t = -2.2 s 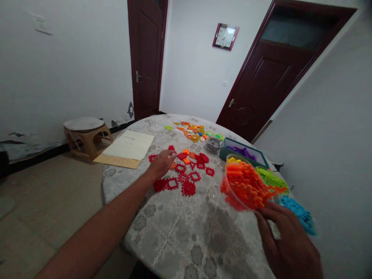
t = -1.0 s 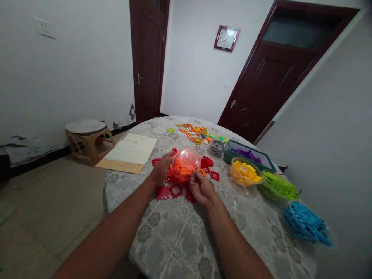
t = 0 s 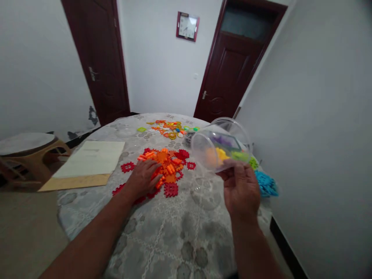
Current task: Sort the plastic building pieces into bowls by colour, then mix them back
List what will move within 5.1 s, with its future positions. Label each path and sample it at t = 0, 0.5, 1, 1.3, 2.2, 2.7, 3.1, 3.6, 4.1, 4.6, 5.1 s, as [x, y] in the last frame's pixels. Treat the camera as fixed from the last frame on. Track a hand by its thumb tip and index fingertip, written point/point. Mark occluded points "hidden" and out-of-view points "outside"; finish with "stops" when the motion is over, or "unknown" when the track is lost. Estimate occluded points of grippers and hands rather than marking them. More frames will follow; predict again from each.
clear plastic bowl (orange pieces): [221, 146] [247, 192] [241, 186] stops
bunch of orange building pieces: [164, 164] [166, 163] [165, 163] [164, 162] [163, 158] [160, 155] [164, 157] [164, 162] [164, 160] [164, 161] [161, 160]
right hand: [238, 165]/[233, 165] [251, 193]/[249, 191] [247, 199]/[246, 191] [205, 216]/[198, 205] [163, 203]/[163, 190] [165, 201]/[164, 188] [167, 201]/[166, 189] [171, 199]/[168, 188] [171, 198]/[167, 187] [171, 199]/[168, 187] [168, 200]/[165, 190]

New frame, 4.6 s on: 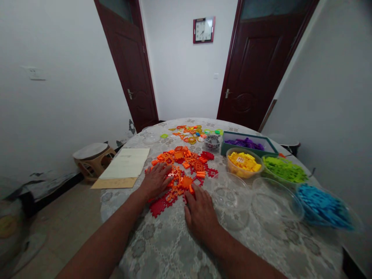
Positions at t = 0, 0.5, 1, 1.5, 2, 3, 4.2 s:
left hand: [171, 176]/[171, 168] [178, 176]/[179, 167] [178, 159]/[175, 156] [182, 155]/[178, 151] [193, 160]/[194, 152] [197, 165]/[200, 157] [188, 188]/[189, 175]
right hand: [188, 207]/[185, 194] [185, 208]/[182, 196] [183, 207]/[182, 196] [182, 208]/[182, 196] [186, 206]/[184, 193] [184, 205]/[183, 193] [272, 213]/[259, 198]

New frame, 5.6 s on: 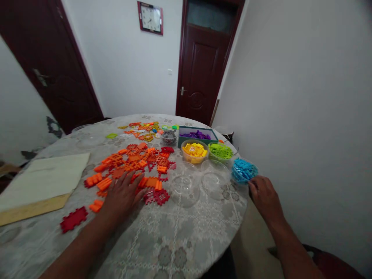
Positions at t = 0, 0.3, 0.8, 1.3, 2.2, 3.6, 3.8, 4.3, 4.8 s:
clear plastic bowl (blue pieces): [245, 172] [247, 165] [148, 170] [117, 173] [216, 143] [242, 173] stops
bunch of blue building pieces: [245, 170] [246, 164] [148, 168] [117, 175] [133, 173] [141, 167] [142, 166] stops
left hand: [143, 190]/[143, 177] [130, 200]/[129, 188] [95, 218]/[101, 197] [89, 211]/[100, 192] [118, 195]/[120, 181] [137, 170]/[135, 162] [136, 164]/[132, 159] [143, 155]/[134, 152] [148, 172]/[145, 164]
right hand: [250, 184]/[250, 183] [253, 184]/[254, 179] [162, 179]/[164, 179] [131, 173]/[135, 174] [227, 158]/[225, 160] [139, 220]/[137, 205] [136, 212]/[137, 199] stops

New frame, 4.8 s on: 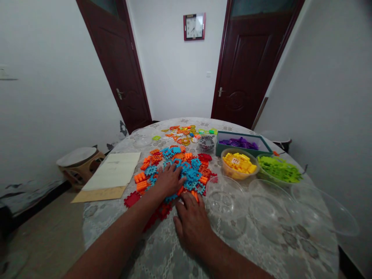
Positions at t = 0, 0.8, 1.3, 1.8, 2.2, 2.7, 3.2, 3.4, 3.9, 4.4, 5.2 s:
clear plastic tub (yellow pieces): [239, 165] [239, 165] [239, 165] [239, 165] [236, 164] [238, 163] [236, 164] [235, 159] [172, 158] [163, 159] [236, 159]
bunch of blue building pieces: [181, 170] [179, 171] [179, 166] [179, 166] [170, 172] [170, 169] [174, 171] [174, 171] [174, 171] hidden hidden
bunch of yellow building pieces: [239, 163] [239, 163] [239, 163] [239, 163] [236, 162] [237, 162] [235, 164] [234, 158] [172, 160] [163, 172] [169, 170]
left hand: [185, 178]/[183, 168] [173, 180]/[174, 172] [176, 186]/[178, 177] [174, 192]/[177, 181] [200, 202]/[210, 188] [188, 193]/[195, 183] [170, 177]/[173, 173] [164, 173]/[167, 169] [138, 165]/[149, 161] [138, 165]/[148, 160] [151, 165]/[155, 163]
right hand: [173, 218]/[174, 206] [174, 219]/[175, 208] [176, 221]/[178, 211] [178, 219]/[181, 212] [246, 174]/[240, 168] [246, 175]/[245, 175] [243, 170]/[246, 172] [243, 166]/[247, 168] [178, 164]/[180, 165] [171, 165]/[173, 166] [244, 163]/[244, 164]

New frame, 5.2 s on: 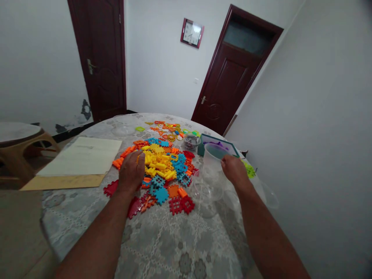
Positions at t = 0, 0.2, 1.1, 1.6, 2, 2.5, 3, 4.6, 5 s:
clear plastic bowl (green pieces): [249, 170] [249, 170] [249, 170] [249, 170] [249, 170] [249, 170] [249, 170] [240, 169] [240, 169]
bunch of yellow building pieces: [158, 161] [158, 161] [159, 161] [160, 160] [153, 160] [166, 163] [166, 165] [161, 162] [161, 162]
bunch of lime green building pieces: [249, 169] [249, 169] [249, 169] [249, 169] [249, 169] [249, 169] [249, 169] [239, 166] [239, 166]
left hand: [142, 154]/[144, 153] [144, 155]/[145, 154] [154, 166]/[155, 162] [163, 163]/[161, 152] [176, 161]/[176, 152] [165, 172]/[168, 163] [143, 169]/[143, 163] [159, 177]/[162, 173] [157, 176]/[159, 173]
right hand: [223, 161]/[223, 162] [220, 166]/[219, 168] [217, 167]/[215, 168] [177, 218]/[168, 220] [168, 223]/[164, 224] [169, 227]/[164, 227] [171, 225]/[166, 225] [243, 175]/[242, 176] [242, 173]/[240, 174]

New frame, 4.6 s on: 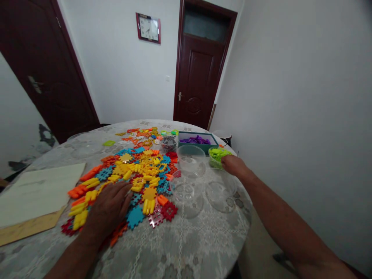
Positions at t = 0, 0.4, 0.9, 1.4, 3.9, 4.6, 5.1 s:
clear plastic bowl (green pieces): [219, 158] [219, 158] [216, 149] [130, 161] [215, 161] stops
bunch of lime green building pieces: [219, 156] [219, 155] [218, 146] [141, 160] [130, 173] [136, 171] [134, 172]
left hand: [130, 194]/[134, 188] [127, 194]/[130, 189] [114, 192]/[120, 187] [90, 189]/[98, 181] unknown
right hand: [223, 164]/[223, 165] [222, 162]/[221, 163] [221, 156]/[222, 157] [147, 167]/[149, 170] [222, 163]/[219, 161] [127, 234]/[125, 212] [127, 231]/[126, 211]

